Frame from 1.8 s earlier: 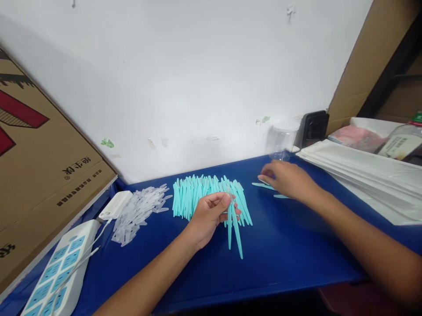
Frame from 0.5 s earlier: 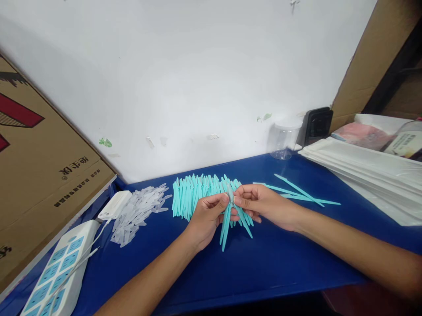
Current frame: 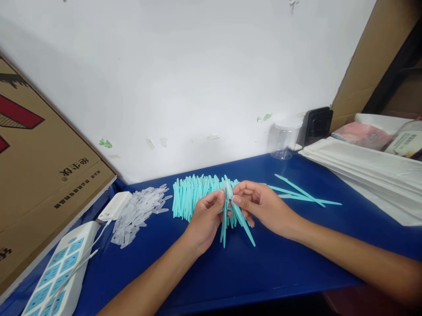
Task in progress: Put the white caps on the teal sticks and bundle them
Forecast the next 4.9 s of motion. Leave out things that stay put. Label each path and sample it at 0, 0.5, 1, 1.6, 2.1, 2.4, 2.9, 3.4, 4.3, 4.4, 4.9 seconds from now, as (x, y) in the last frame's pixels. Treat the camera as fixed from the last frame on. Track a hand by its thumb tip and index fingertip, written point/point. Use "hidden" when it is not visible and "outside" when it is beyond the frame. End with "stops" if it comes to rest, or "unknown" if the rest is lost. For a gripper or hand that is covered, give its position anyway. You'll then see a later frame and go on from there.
bunch of teal sticks: (231, 215) (227, 215) (227, 218) (228, 239) (225, 232) (226, 220) (228, 219) (227, 210) (228, 214) (228, 214) (225, 221)
left hand: (226, 193)/(235, 195) (225, 191)/(237, 189) (223, 191)/(236, 191) (225, 193)/(235, 198) (219, 189)/(230, 187) (225, 193)/(237, 190) (225, 199)/(236, 190) (226, 205)/(233, 197) (228, 216)/(240, 206) (226, 216)/(238, 202) (220, 208)/(229, 194)
right hand: (232, 200)/(235, 198) (230, 204)/(235, 206) (229, 205)/(236, 201) (226, 209)/(233, 204) (220, 250)/(244, 252) (222, 236)/(233, 241) (224, 236)/(224, 241) (226, 235)/(234, 243) (227, 242)/(234, 246) (226, 242)/(232, 246) (225, 243)/(233, 254)

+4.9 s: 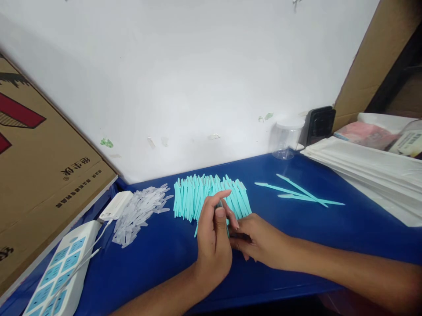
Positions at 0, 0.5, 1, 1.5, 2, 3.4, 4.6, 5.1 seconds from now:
bunch of teal sticks: (226, 221) (225, 218) (227, 215) (229, 216) (229, 216) (232, 219) (234, 225) (229, 221)
left hand: (221, 209)/(230, 195) (219, 203)/(228, 199) (215, 187)/(217, 177) (224, 192)/(230, 193) (224, 192)/(227, 190) (239, 210)/(240, 208) (237, 207)/(240, 198) (224, 193)/(226, 185)
right hand: (226, 244)/(235, 255) (225, 247)/(237, 256) (227, 239)/(243, 244) (230, 239)/(243, 243) (230, 238)/(249, 242) (228, 239)/(237, 241) (230, 245)/(235, 254) (226, 229)/(229, 238)

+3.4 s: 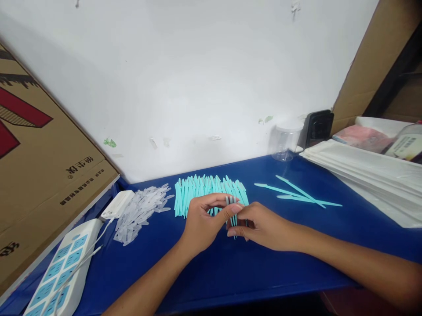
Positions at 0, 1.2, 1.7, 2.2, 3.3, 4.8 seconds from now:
bunch of teal sticks: (233, 217) (235, 222) (230, 218) (231, 220) (233, 214) (241, 199)
handful of translucent white caps: hidden hidden (222, 192) (221, 194) (221, 195) (158, 191)
left hand: (240, 207)/(241, 206) (238, 205)/(241, 196) (226, 191)/(227, 184) (227, 192)/(228, 185) (224, 189)/(229, 191) (163, 192)/(160, 193)
right hand: (229, 236)/(237, 238) (231, 241)/(236, 250) (227, 226)/(230, 235) (230, 233)/(234, 237) (231, 225)/(246, 236) (238, 206)/(239, 215)

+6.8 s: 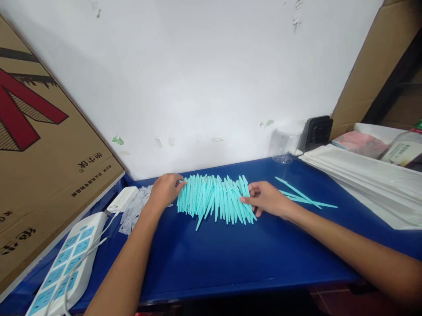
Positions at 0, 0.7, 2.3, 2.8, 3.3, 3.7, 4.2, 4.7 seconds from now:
teal plastic stick: (285, 193) (285, 193) (285, 193) (285, 193) (276, 181) (242, 188) (249, 192) (249, 203)
teal plastic stick: (308, 202) (308, 202) (308, 202) (308, 202) (308, 202) (308, 202) (308, 202) (264, 198)
left hand: (186, 182)/(184, 182) (223, 199)/(221, 198) unknown
right hand: (237, 201)/(253, 198) (243, 196)/(251, 199) (279, 159)/(283, 164) (275, 171)/(278, 172) (266, 183)/(272, 185) (242, 198)/(244, 200) (277, 193)/(281, 189) (252, 192)/(261, 192)

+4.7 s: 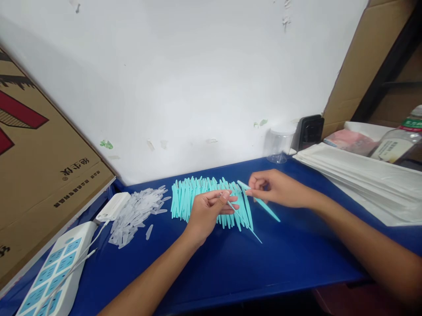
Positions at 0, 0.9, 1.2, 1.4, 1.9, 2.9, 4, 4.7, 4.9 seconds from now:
teal plastic stick: (241, 219) (245, 224) (246, 228) (240, 227) (239, 223) (230, 229) (229, 217) (235, 217) (236, 217)
teal plastic stick: (260, 202) (243, 227) (244, 228) (240, 225) (240, 223) (230, 231) (231, 219) (234, 218) (235, 216)
teal plastic stick: (298, 192) (298, 192) (297, 191) (280, 195) (246, 219) (234, 229) (234, 216) (237, 215) (238, 214)
left hand: (232, 192)/(234, 193) (235, 194)/(235, 191) (233, 193)/(234, 192) (229, 191)/(231, 192) (228, 192)/(229, 193) (235, 196)/(234, 191) (227, 189)/(225, 184) (229, 190)/(228, 184) (231, 192)/(231, 183)
right hand: (248, 195)/(257, 195) (240, 193)/(248, 201) (284, 186)/(295, 187) (266, 189)/(276, 190) (234, 210)/(240, 213) (232, 216)/(240, 219) (226, 230)/(229, 234) (229, 229)/(226, 232) (229, 227)/(233, 233)

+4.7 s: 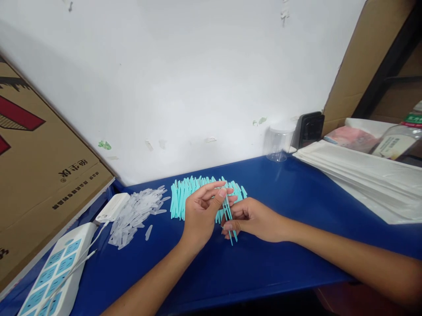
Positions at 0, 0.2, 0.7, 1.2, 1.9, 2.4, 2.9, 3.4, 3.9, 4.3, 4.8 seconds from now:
teal plastic stick: (228, 220) (229, 219) (229, 219) (231, 218) (228, 217) (228, 215) (228, 215) (230, 215) (231, 217) (237, 205) (253, 183)
teal plastic stick: (231, 219) (232, 217) (233, 218) (234, 217) (231, 216) (231, 214) (230, 214) (232, 215) (233, 216) (239, 204) (254, 182)
teal plastic stick: (232, 218) (233, 216) (235, 217) (236, 216) (233, 215) (232, 214) (232, 214) (233, 214) (234, 216) (240, 203) (255, 181)
handful of translucent white caps: (223, 190) hidden hidden hidden hidden hidden hidden (218, 193) (205, 185) (184, 175) (180, 176)
left hand: (227, 191)/(226, 184) (228, 192)/(229, 183) (235, 204)/(237, 196) (235, 204)/(238, 196) (231, 201)/(233, 193) (231, 200)/(231, 187) (231, 197)/(235, 195) (222, 190)/(228, 189) (203, 178)/(209, 177) (182, 167)/(186, 166) (186, 176)/(186, 171)

